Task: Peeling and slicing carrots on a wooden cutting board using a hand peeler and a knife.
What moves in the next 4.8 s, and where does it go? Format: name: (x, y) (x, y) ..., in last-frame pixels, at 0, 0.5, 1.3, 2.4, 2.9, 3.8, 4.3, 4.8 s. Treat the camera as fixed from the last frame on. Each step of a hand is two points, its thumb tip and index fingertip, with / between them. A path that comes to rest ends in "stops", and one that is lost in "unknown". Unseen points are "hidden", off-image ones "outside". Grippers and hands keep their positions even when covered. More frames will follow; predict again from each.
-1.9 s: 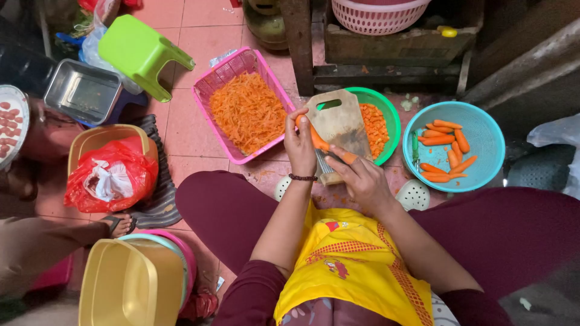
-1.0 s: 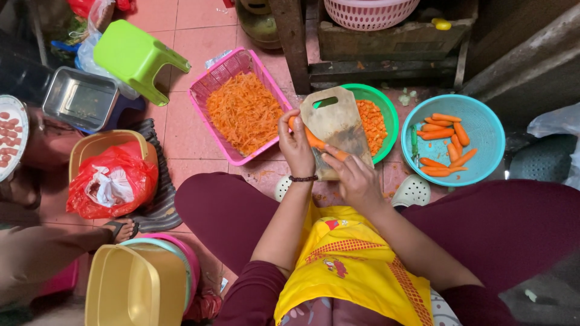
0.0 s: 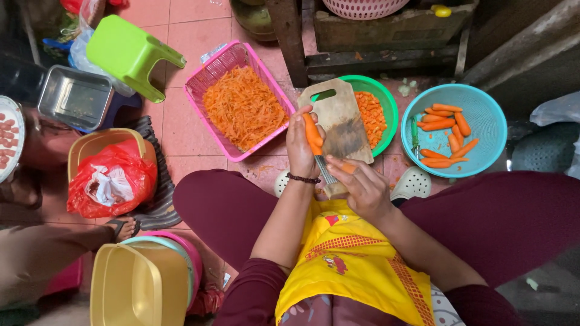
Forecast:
peeled carrot: (313, 134) (320, 136) (315, 138) (333, 135) (324, 137) (320, 141) (343, 147) (364, 150)
crinkle-cut knife with wooden handle: (327, 176) (332, 169) (333, 173) (363, 149) (342, 172) (342, 175) (368, 172) (399, 182)
left hand: (296, 117)/(307, 108) (305, 119)/(314, 112) (299, 117)/(305, 108) (313, 118)/(314, 113) (305, 118)/(305, 114) (301, 120)/(301, 115) (321, 127)/(320, 122) (346, 127)/(347, 123)
right hand: (329, 194)/(327, 165) (329, 187)/(333, 157) (336, 189)/(331, 164) (367, 158)/(367, 144) (339, 194)/(339, 162) (348, 184)/(339, 168) (366, 176)/(363, 162) (398, 185)/(397, 174)

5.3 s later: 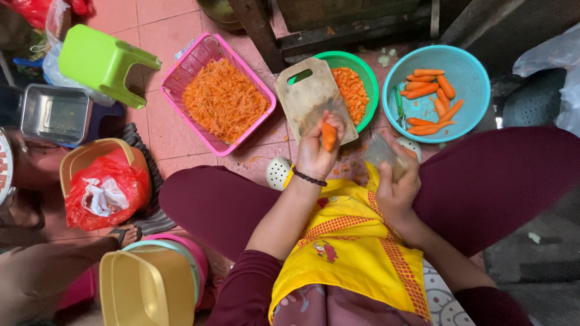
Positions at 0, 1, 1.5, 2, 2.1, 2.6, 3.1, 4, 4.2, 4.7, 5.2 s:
peeled carrot: (329, 136) (314, 115) (309, 123) (311, 128) (307, 127) (303, 122) (308, 128) (313, 133) (312, 136) (307, 129) (309, 133)
crinkle-cut knife with wooden handle: (382, 156) (340, 110) (311, 113) (313, 115) (314, 117) (316, 120) (308, 114) (306, 120) stops
left hand: (322, 118)/(323, 111) (315, 121)/(306, 114) (314, 128)/(308, 119) (316, 136)/(308, 123) (315, 132)/(305, 124) (309, 128)/(301, 117) (311, 128)/(306, 125) (317, 133)/(313, 132) (319, 136)/(314, 133) (310, 133)/(303, 126) (309, 135)/(303, 131)
right hand: (384, 162)/(394, 149) (348, 116)/(351, 110) (317, 120)/(313, 113) (318, 127)/(317, 117) (319, 125)/(323, 121) (320, 126)/(326, 111) (315, 126)/(314, 115) (310, 130)/(304, 111) (316, 130)/(311, 109) (314, 130)/(302, 112) (308, 130)/(309, 123)

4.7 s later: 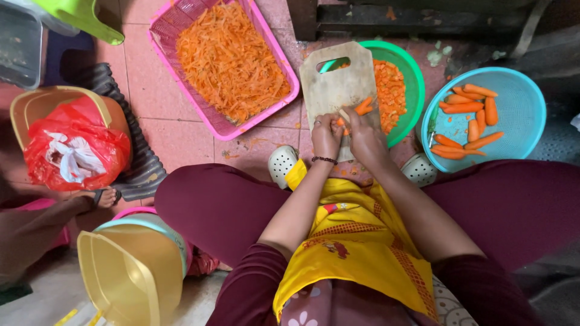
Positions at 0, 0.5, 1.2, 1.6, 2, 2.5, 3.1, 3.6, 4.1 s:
peeled carrot: (342, 124) (342, 128) (342, 127) (340, 130) (343, 129) (343, 128) (343, 131) (343, 130) (337, 112)
right hand: (355, 131)/(346, 109) (347, 129)/(349, 121) (357, 132)/(358, 114) (361, 133)/(366, 110) (356, 135)/(355, 124) (357, 133)/(355, 126) (357, 137)/(352, 118) (357, 135)/(351, 124) (356, 136)/(353, 127)

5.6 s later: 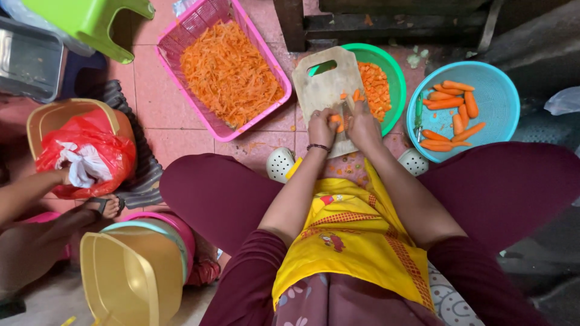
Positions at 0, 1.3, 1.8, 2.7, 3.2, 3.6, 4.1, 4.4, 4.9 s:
crinkle-cut knife with wooden handle: (349, 110) (338, 114) (361, 106) (343, 114) (344, 113) (345, 110) (341, 106) stops
left hand: (338, 124)/(335, 115) (337, 126)/(334, 122) (337, 125)/(346, 119) (329, 133)/(329, 119) (333, 132)/(330, 120) (337, 130)/(333, 120) (338, 124)/(335, 115) stops
right hand: (351, 119)/(356, 109) (339, 122)/(346, 107) (363, 110)/(371, 99) (348, 126)/(353, 113) (347, 122)/(353, 106) (348, 117)/(352, 109) (344, 114)/(347, 103) (345, 118)/(341, 96) (347, 121)/(345, 104)

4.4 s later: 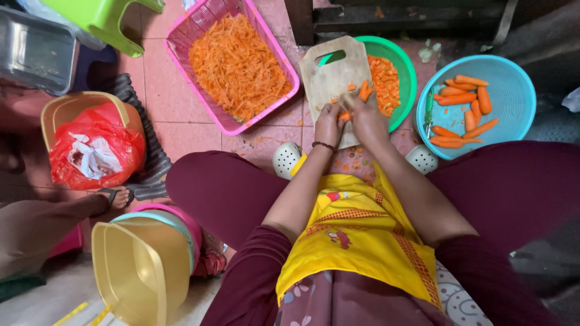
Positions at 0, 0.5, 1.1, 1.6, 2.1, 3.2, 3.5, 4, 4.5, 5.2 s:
peeled carrot: (344, 117) (342, 118) (342, 119) (349, 119) (351, 67) (347, 113) (348, 116) (347, 121) stops
crinkle-cut knife with wooden handle: (346, 104) (345, 107) (345, 106) (358, 110) (369, 95) (360, 100) (357, 102) (363, 104) (349, 105) (349, 111)
left hand: (346, 120)/(341, 113) (345, 120)/(340, 114) (343, 121)/(340, 117) (349, 99)/(346, 96) (355, 73)/(348, 61) (352, 118)/(345, 111) (352, 120)/(345, 113) (345, 125)/(346, 125) (345, 118)/(341, 116) (344, 120)/(341, 117)
right hand: (351, 116)/(348, 94) (353, 119)/(352, 102) (349, 118)/(351, 105) (368, 126)/(365, 112) (376, 105)/(381, 99) (364, 114)/(368, 106) (363, 119)/(362, 115) (371, 114)/(376, 92) (360, 121)/(358, 113) (359, 130)/(357, 114)

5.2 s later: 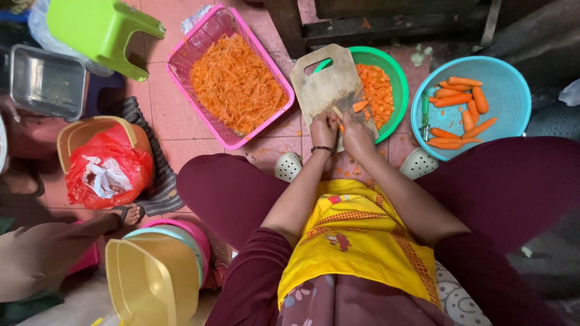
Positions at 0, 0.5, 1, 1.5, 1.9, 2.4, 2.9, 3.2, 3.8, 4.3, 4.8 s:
peeled carrot: (341, 127) (342, 119) (341, 120) (342, 121) (340, 122) (349, 121) (340, 93) (331, 103) (337, 117) (339, 122) (334, 116)
crinkle-cut knife with wooden handle: (339, 113) (356, 106) (346, 108) (344, 110) (341, 110) (368, 97) (363, 110) (354, 112) (345, 104) (341, 108) (340, 107)
left hand: (336, 123)/(333, 120) (339, 125)/(336, 118) (343, 125)/(340, 113) (344, 121)/(340, 119) (338, 123)/(335, 121) (346, 119)/(342, 113) (344, 99)/(341, 88) (334, 106)/(331, 98) (338, 118)/(335, 114) (338, 119)/(334, 117) (334, 117)/(330, 113)
right hand: (350, 131)/(347, 115) (363, 117)/(365, 108) (355, 122)/(354, 114) (352, 124)/(352, 116) (351, 124)/(349, 118) (376, 107)/(379, 101) (367, 124)/(368, 117) (362, 118)/(358, 123) (352, 118)/(354, 114) (347, 124)/(347, 118) (344, 121)/(344, 116)

